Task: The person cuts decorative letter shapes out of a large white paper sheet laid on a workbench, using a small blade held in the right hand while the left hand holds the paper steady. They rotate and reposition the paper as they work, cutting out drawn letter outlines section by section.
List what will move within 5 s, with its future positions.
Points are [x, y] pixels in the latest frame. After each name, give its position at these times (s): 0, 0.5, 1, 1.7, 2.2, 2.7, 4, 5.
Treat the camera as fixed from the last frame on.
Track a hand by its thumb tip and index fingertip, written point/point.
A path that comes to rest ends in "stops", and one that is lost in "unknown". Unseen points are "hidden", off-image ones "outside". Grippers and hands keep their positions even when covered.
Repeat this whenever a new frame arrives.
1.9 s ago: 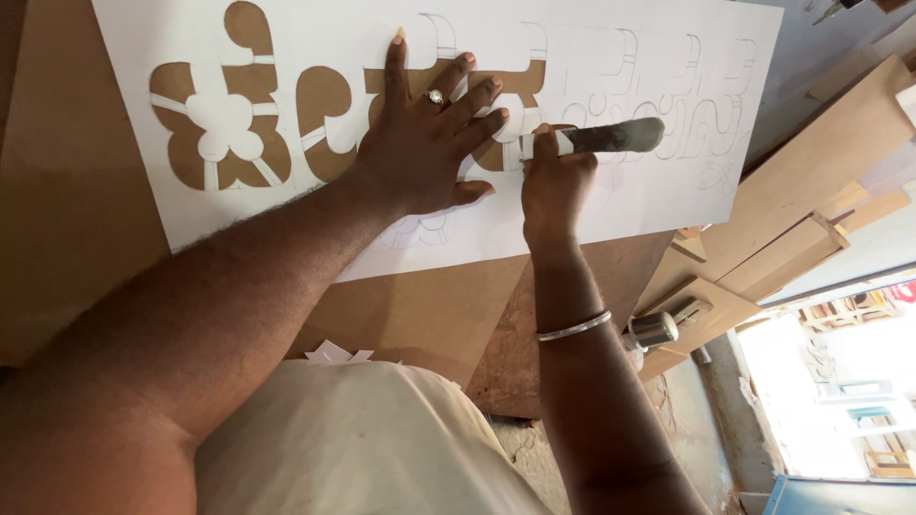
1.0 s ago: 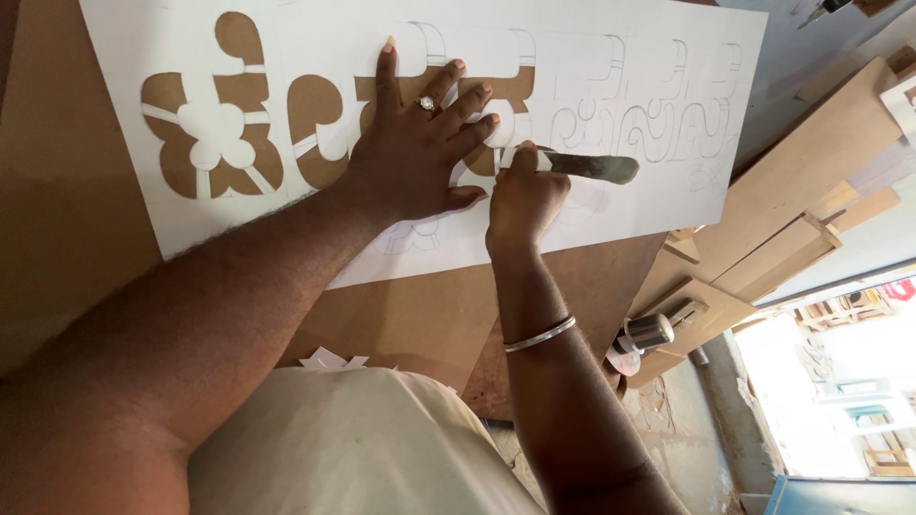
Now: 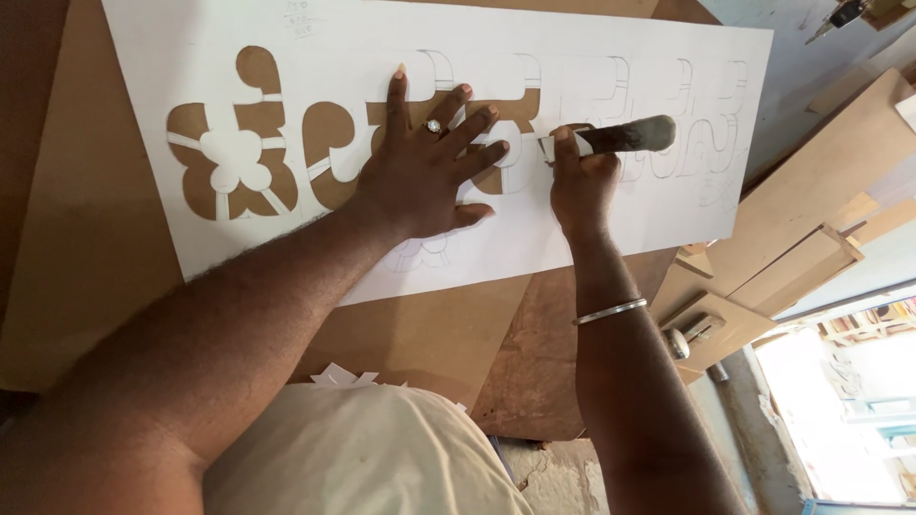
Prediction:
large white paper stencil sheet: [461, 145] [461, 145] [461, 145] [461, 145] [461, 145] [461, 145] [457, 139] [480, 145]
flat metal blade with white wrap: [608, 139] [607, 112] [608, 124] [608, 148] [607, 164] [602, 175] [619, 255] [611, 111]
right hand: [560, 128]/[553, 139] [554, 121]/[552, 138] [555, 131]/[553, 149] [555, 148]/[550, 164] [554, 158]/[548, 171] [552, 165]/[540, 195] [640, 248]/[629, 240] [559, 106]/[553, 118]

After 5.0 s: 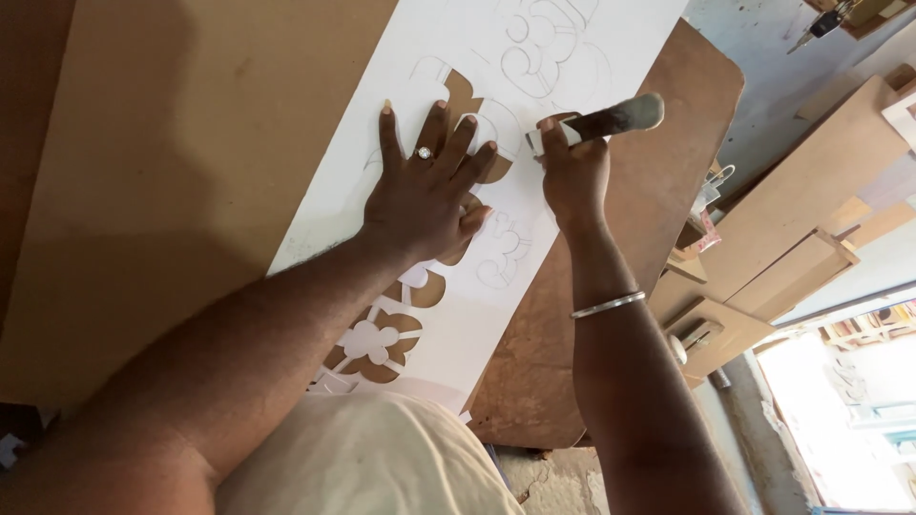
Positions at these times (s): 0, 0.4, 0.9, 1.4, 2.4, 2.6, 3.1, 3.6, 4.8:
flat metal blade with white wrap: [595, 124] [590, 120] [591, 120] [589, 107] [588, 122] [587, 127] [586, 133] [595, 161] [584, 102]
left hand: [484, 213]/[486, 143] [486, 211]/[489, 145] [487, 212]/[494, 151] [488, 213]/[495, 151] [487, 213]/[494, 152] [487, 212]/[493, 152] [486, 211]/[493, 151] [494, 205]/[503, 150] [477, 166]/[474, 110]
right hand: [546, 121]/[540, 133] [540, 120]/[538, 133] [541, 117]/[541, 131] [538, 115]/[536, 132] [536, 126]/[534, 145] [536, 130]/[532, 149] [535, 138]/[529, 158] [549, 143]/[536, 150] [531, 86]/[523, 94]

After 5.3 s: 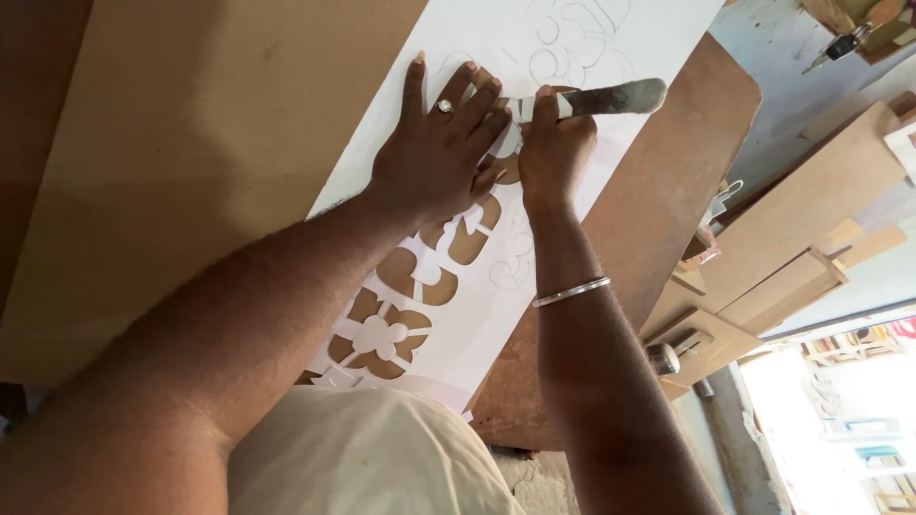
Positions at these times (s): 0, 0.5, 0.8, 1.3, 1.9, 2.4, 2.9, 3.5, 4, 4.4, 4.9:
flat metal blade with white wrap: [593, 102] [592, 101] [589, 94] [583, 95] [624, 138] [605, 152] [590, 170] [603, 177] [605, 180] [607, 182] [596, 199]
left hand: [502, 166]/[503, 108] [501, 163]/[499, 107] [500, 163]/[500, 106] [501, 162]/[499, 105] [500, 164]/[500, 105] [504, 171]/[506, 114] [510, 180]/[513, 114] [479, 156]/[515, 125] [489, 188]/[514, 165] [467, 365]/[455, 345] [437, 149]/[438, 86]
right hand: [544, 90]/[537, 99] [547, 89]/[536, 99] [542, 90]/[532, 101] [532, 98]/[525, 114] [576, 116]/[568, 124] [557, 133]/[552, 138] [541, 148]/[534, 150] [559, 150]/[549, 151] [564, 153]/[555, 154] [566, 154]/[556, 155] [552, 171]/[545, 172]

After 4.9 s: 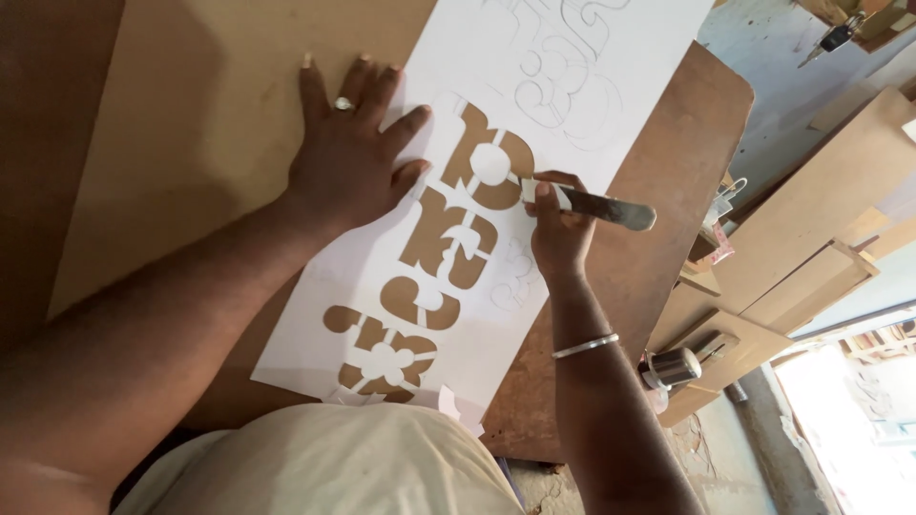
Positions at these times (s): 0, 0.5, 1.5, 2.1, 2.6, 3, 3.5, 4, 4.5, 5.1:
large white paper stencil sheet: [484, 167] [512, 184] [427, 70] [446, 112] [426, 139] stops
flat metal blade with white wrap: [588, 205] [643, 258] [736, 283] [551, 227] [546, 202] [535, 198] [533, 192] [529, 188] [528, 192] [526, 200]
left hand: [425, 168]/[421, 109] [448, 189]/[440, 133] [295, 84]/[306, 86] [468, 237]/[472, 261] [443, 231]/[440, 166] [446, 247]/[437, 163] stops
right hand: [541, 181]/[536, 181] [594, 217]/[586, 211] [700, 236]/[677, 219] [510, 207]/[501, 200] [500, 189]/[495, 192] [490, 189]/[488, 194] [489, 185]/[486, 193] [481, 186]/[481, 195] [480, 195]/[483, 200] [480, 208]/[483, 210]

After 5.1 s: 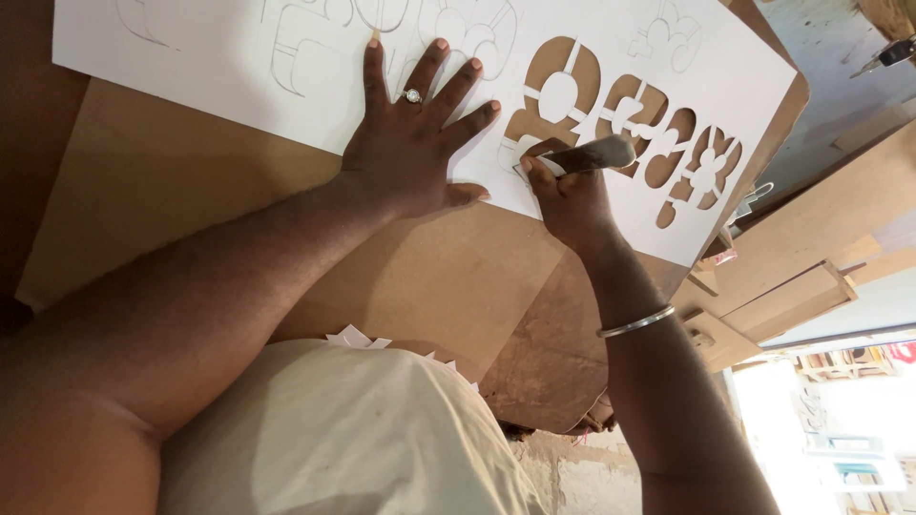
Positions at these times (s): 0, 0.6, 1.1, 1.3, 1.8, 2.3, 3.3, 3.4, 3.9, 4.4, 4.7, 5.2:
flat metal blade with white wrap: [575, 160] [582, 158] [571, 152] [571, 152] [567, 141] [561, 145] [554, 150] [554, 151] [594, 138] [579, 165] [584, 163] [592, 166]
left hand: [484, 198]/[494, 103] [484, 197]/[493, 102] [483, 199]/[491, 100] [483, 200]/[491, 101] [484, 196]/[492, 100] [484, 195]/[495, 101] [485, 197]/[495, 102] [486, 198]/[495, 102] [486, 197]/[496, 102] [491, 193]/[503, 113] [503, 191]/[516, 126] [500, 192]/[509, 130]
right hand: [527, 160]/[527, 164] [537, 161]/[535, 160] [523, 136]/[518, 141] [524, 136]/[519, 141] [516, 134]/[514, 143] [510, 145]/[511, 153] [515, 167]/[515, 162] [514, 171]/[517, 167] [537, 153]/[537, 152] [528, 161]/[527, 164] [531, 153]/[530, 159] [537, 156]/[534, 160]

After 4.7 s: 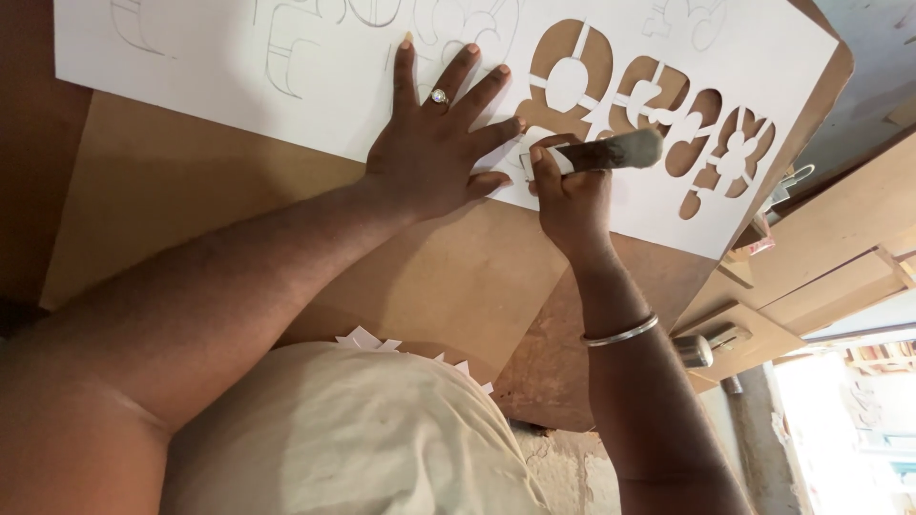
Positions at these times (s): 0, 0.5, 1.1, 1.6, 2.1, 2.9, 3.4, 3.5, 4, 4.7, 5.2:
large white paper stencil sheet: [479, 82] [479, 82] [549, 98] [582, 151] stops
flat metal blade with white wrap: [591, 156] [599, 159] [570, 280] [584, 224] [592, 147] [610, 166] [619, 175] stops
left hand: [506, 188]/[518, 121] [503, 190]/[510, 125] [458, 183]/[476, 75] [493, 154]/[509, 24] [499, 165]/[511, 23] [508, 199]/[522, 151] [495, 186]/[503, 179] [497, 182]/[497, 171] [489, 175]/[480, 174] [489, 166]/[481, 163] [493, 188]/[488, 187]
right hand: [534, 148]/[534, 154] [540, 151]/[538, 155] [559, 222]/[552, 205] [536, 203]/[527, 191] [545, 136]/[539, 138] [557, 156]/[553, 152] [568, 156]/[562, 153] stops

